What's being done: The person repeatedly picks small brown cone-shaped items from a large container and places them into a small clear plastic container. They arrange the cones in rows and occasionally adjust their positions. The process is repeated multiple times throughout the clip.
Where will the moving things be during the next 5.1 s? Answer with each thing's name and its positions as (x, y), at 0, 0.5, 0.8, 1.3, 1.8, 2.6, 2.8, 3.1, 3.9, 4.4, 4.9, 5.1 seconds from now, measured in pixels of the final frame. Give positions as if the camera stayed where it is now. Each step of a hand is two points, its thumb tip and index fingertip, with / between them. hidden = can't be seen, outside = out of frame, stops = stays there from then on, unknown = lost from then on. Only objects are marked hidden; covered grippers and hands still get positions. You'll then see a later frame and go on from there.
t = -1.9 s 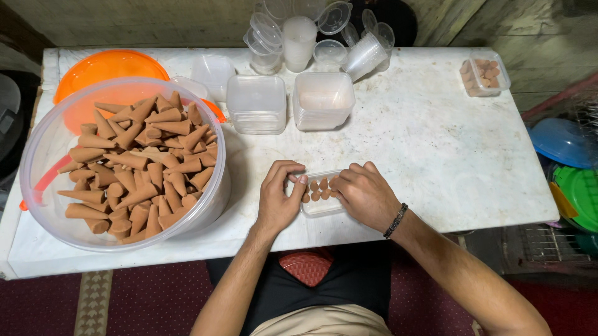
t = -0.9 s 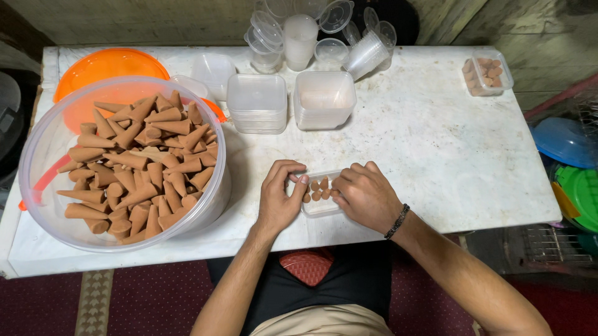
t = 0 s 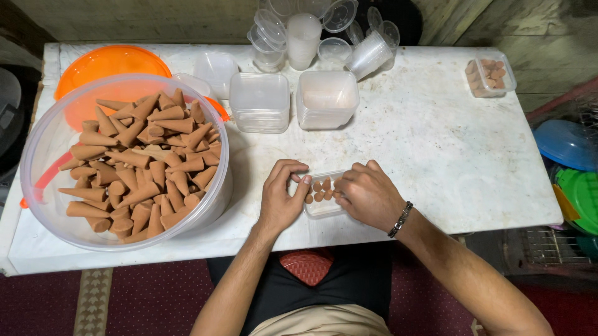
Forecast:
small clear plastic container: (327, 195) (329, 196) (329, 196) (328, 196) (329, 196) (331, 194) (331, 194) (329, 195) (309, 203) stops
left hand: (308, 177)/(308, 170) (309, 179)/(307, 171) (309, 180)/(308, 171) (310, 180)/(308, 170) (310, 179)/(308, 170) (310, 178)/(308, 170) (309, 177)/(309, 169) (307, 177)/(309, 169) (260, 233)/(256, 213) (22, 194)/(20, 172) (91, 169)/(94, 155) (105, 162)/(112, 152)
right hand: (340, 198)/(342, 196) (344, 184)/(346, 180) (342, 184)/(346, 182) (341, 184)/(345, 182) (340, 184)/(343, 182) (350, 173)/(351, 168) (352, 178)/(346, 170) (352, 182)/(344, 173) (273, 174)/(270, 163) (128, 134)/(132, 138) stops

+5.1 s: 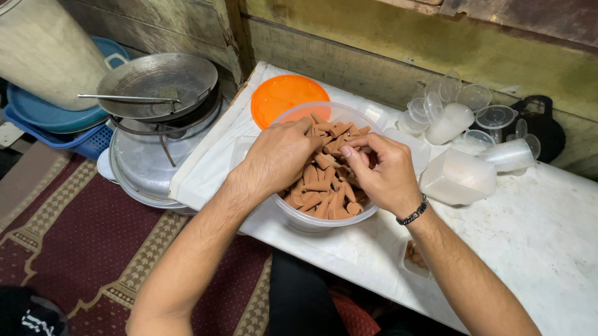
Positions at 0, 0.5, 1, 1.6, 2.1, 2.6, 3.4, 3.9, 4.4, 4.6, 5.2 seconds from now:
small brown cone: hidden hidden hidden hidden hidden hidden hidden hidden hidden (469, 253) (430, 263)
left hand: (309, 156)/(315, 151) (306, 157)/(311, 148) (316, 185)/(314, 173) (301, 167)/(299, 157) (287, 162)/(288, 147) (313, 181)/(304, 169) (310, 182)/(301, 169) (310, 182)/(309, 175) (426, 226)/(423, 214) (458, 257)/(467, 246) (411, 243)/(415, 233)
right hand: (346, 147)/(345, 148) (346, 149)/(344, 148) (345, 149)/(344, 146) (346, 151)/(343, 145) (344, 152)/(343, 148) (344, 152)/(343, 148) (343, 153)/(344, 148) (348, 149)/(347, 144) (426, 231)/(442, 231) (458, 257)/(469, 256) (434, 269)/(430, 262)

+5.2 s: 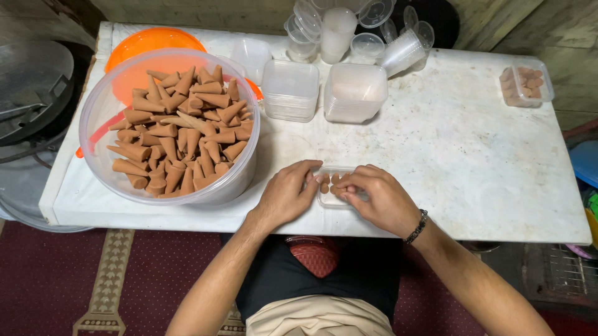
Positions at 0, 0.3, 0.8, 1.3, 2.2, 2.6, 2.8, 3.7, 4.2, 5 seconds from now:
small brown cone: (339, 190) (330, 200) (325, 199) stops
small brown cone: hidden hidden hidden hidden hidden hidden hidden (169, 65) (315, 140) (344, 193)
left hand: (317, 177)/(321, 165) (319, 182)/(323, 169) (319, 182)/(323, 168) (318, 182)/(316, 165) (151, 86)/(159, 81) (181, 74)/(187, 77) (182, 73)/(184, 85) (173, 67)/(157, 68) (319, 173)/(316, 171) (317, 175)/(320, 164)
right hand: (343, 194)/(339, 189) (335, 201)/(331, 200) (331, 199)/(332, 200) (340, 188)/(338, 186) (218, 83)/(201, 61) (215, 85)/(201, 59) (216, 86)/(201, 59) (219, 82)/(217, 59) (338, 173)/(340, 163) (352, 195)/(344, 193)

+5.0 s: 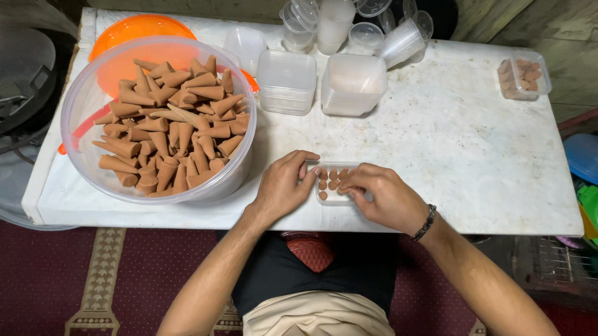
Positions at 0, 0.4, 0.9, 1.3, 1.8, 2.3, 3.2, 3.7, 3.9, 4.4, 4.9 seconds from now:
small brown cone: (343, 189) (335, 194) stops
small brown cone: hidden hidden hidden hidden hidden hidden hidden hidden hidden (124, 143) (234, 120)
left hand: (315, 171)/(318, 159) (316, 171)/(319, 162) (316, 169)/(318, 161) (316, 169)/(317, 158) (281, 194)/(279, 172) (125, 109)/(123, 81) (134, 118)/(132, 103) (131, 155)/(138, 141) (157, 177)/(159, 151) (132, 152)/(122, 123) (225, 130)/(210, 125)
right hand: (351, 191)/(342, 189) (342, 195)/(341, 197) (336, 194)/(336, 198) (352, 187)/(343, 183) (289, 141)/(282, 126) (214, 55)/(196, 31) (212, 68)/(200, 39) (208, 69)/(199, 40) (209, 69)/(199, 40) (206, 71)/(200, 39) (263, 144)/(267, 111)

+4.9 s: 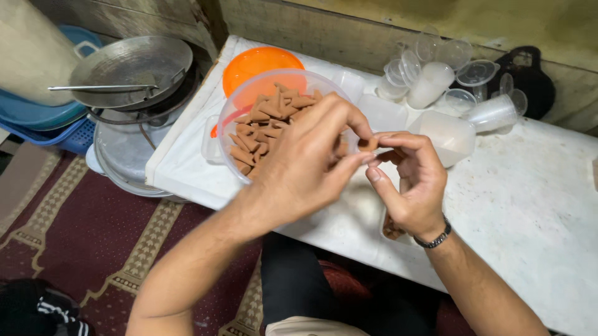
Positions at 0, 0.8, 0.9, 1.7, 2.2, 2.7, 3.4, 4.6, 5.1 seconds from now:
small brown cone: (368, 144) (422, 235) (417, 239) (405, 238) stops
left hand: (370, 149)/(363, 142) (388, 202)/(387, 187) (388, 206)/(388, 192) (390, 208)/(391, 194) (394, 212)/(395, 197) (344, 195)/(346, 173) (274, 177)/(260, 153) (283, 148)/(282, 118) (431, 213)/(426, 190)
right hand: (371, 168)/(385, 143) (439, 236)/(434, 232) (430, 240)/(426, 237) (414, 241)/(410, 238) (426, 242)/(422, 238) (360, 185)/(362, 180) (301, 132)/(294, 129) (329, 146)/(327, 141) (439, 216)/(450, 218)

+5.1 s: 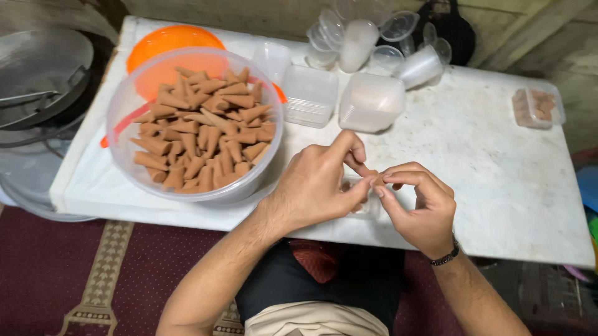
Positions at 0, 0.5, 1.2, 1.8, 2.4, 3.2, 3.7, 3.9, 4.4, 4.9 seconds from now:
small brown cone: (376, 178) (373, 207) (366, 208) (366, 209) (366, 209) hidden hidden hidden hidden hidden
small brown cone: hidden hidden hidden hidden hidden hidden hidden hidden (247, 117) (392, 185)
left hand: (365, 183)/(356, 160) (339, 176)/(333, 163) (340, 177)/(335, 163) (339, 178)/(336, 164) (339, 177)/(335, 164) (186, 130)/(193, 116) (194, 105)/(195, 90) (206, 106)/(202, 90) (238, 121)/(230, 110) (376, 187)/(374, 182)
right hand: (377, 183)/(386, 183) (380, 207)/(378, 205) (369, 211)/(371, 211) (372, 211)/(373, 212) (377, 206)/(376, 206) (250, 129)/(252, 123) (243, 108)/(244, 102) (243, 108)/(243, 101) (258, 120)/(258, 112) (398, 197)/(392, 177)

